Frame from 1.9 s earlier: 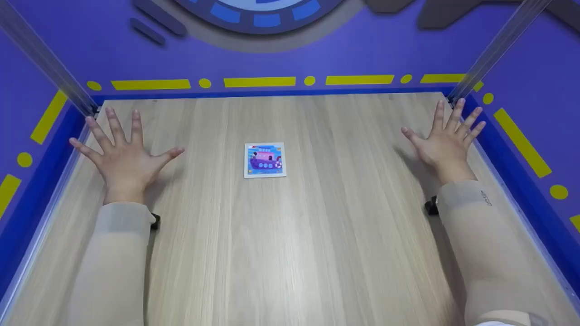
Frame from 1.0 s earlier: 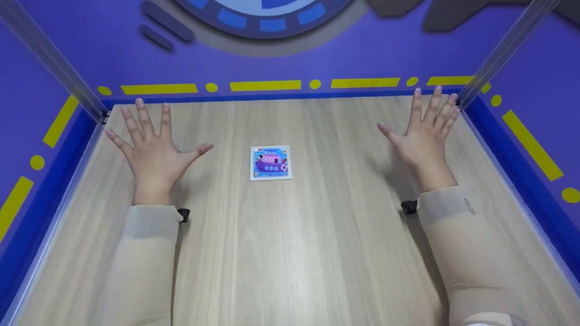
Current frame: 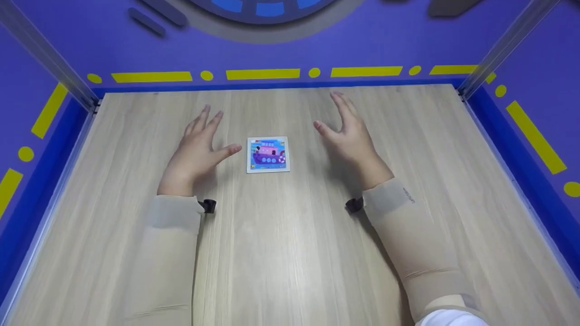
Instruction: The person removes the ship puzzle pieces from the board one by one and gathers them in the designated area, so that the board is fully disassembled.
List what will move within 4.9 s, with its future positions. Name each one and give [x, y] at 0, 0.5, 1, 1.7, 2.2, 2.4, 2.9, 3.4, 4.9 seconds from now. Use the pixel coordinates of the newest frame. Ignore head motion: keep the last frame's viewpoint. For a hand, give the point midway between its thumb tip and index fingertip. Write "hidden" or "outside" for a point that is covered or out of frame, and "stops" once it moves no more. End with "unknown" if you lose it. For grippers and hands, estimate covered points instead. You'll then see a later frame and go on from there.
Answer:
left hand: [235, 131] [244, 143] [253, 153] [257, 161] [260, 164] stops
right hand: [326, 109] [310, 122] [299, 133] [293, 137] [280, 146] [275, 151] [267, 153] stops

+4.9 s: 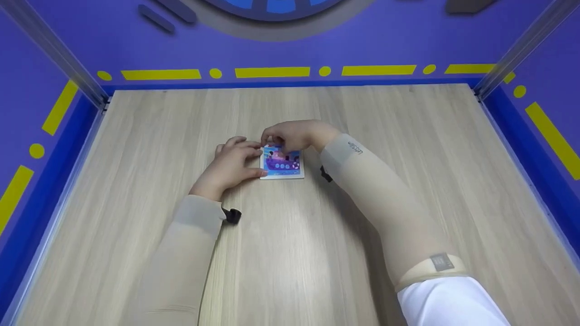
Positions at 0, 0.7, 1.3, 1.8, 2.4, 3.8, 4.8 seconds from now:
light blue corner puzzle piece with red and black marks: [269, 151] [269, 149] [269, 147] [276, 140] [305, 120] [328, 122] [329, 123]
right hand: [276, 154] [275, 151] [277, 148] [283, 141] [314, 123] [337, 123] [317, 113]

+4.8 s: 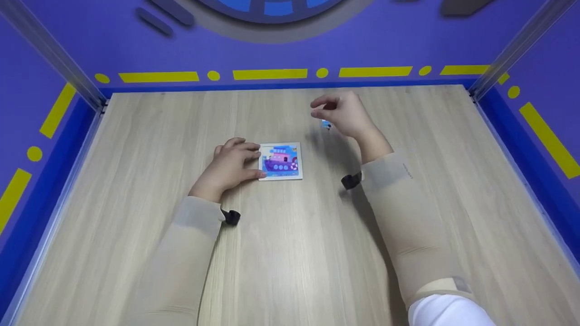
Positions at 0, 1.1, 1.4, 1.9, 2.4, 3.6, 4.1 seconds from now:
right hand: [315, 114] [277, 148] [277, 153] [277, 156] [278, 155] [286, 153] [284, 151]

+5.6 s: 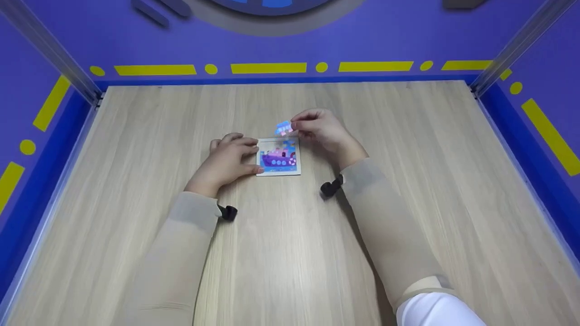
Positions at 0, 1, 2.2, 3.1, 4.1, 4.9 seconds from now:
blue and pink puzzle piece with white lettering: [285, 129] [340, 110] [345, 117] stops
right hand: [295, 128] [351, 110] [357, 116] [352, 115] [294, 144] [290, 150]

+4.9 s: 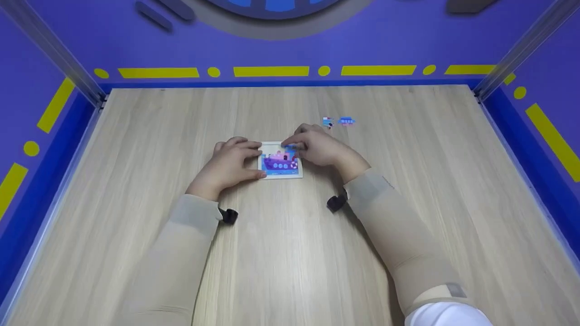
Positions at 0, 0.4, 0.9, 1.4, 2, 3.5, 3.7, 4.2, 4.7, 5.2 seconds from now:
blue corner puzzle piece with pale patch: [290, 150] [291, 150] [291, 150] [291, 149] [290, 148] [290, 148] [291, 148] [290, 147] [292, 146] [300, 140]
right hand: [292, 153] [293, 153] [293, 153] [293, 153] [292, 155] [293, 151] [295, 152] [294, 152] [298, 149] [307, 141]

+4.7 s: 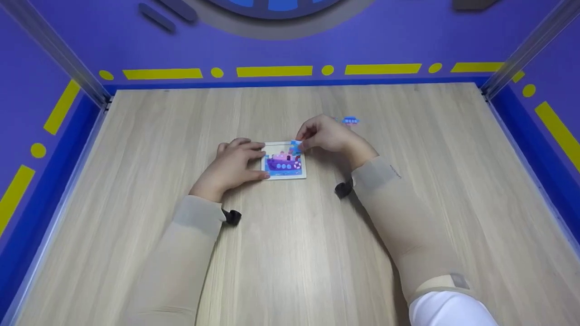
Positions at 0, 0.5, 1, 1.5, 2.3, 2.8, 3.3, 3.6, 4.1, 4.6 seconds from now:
blue corner puzzle piece with pale patch: [295, 147] [304, 140] [329, 116] [363, 102] [371, 107] [370, 116] stops
right hand: [301, 149] [310, 141] [337, 118] [371, 102] [378, 109] [376, 116] [378, 121] [379, 120] [380, 118] [365, 113]

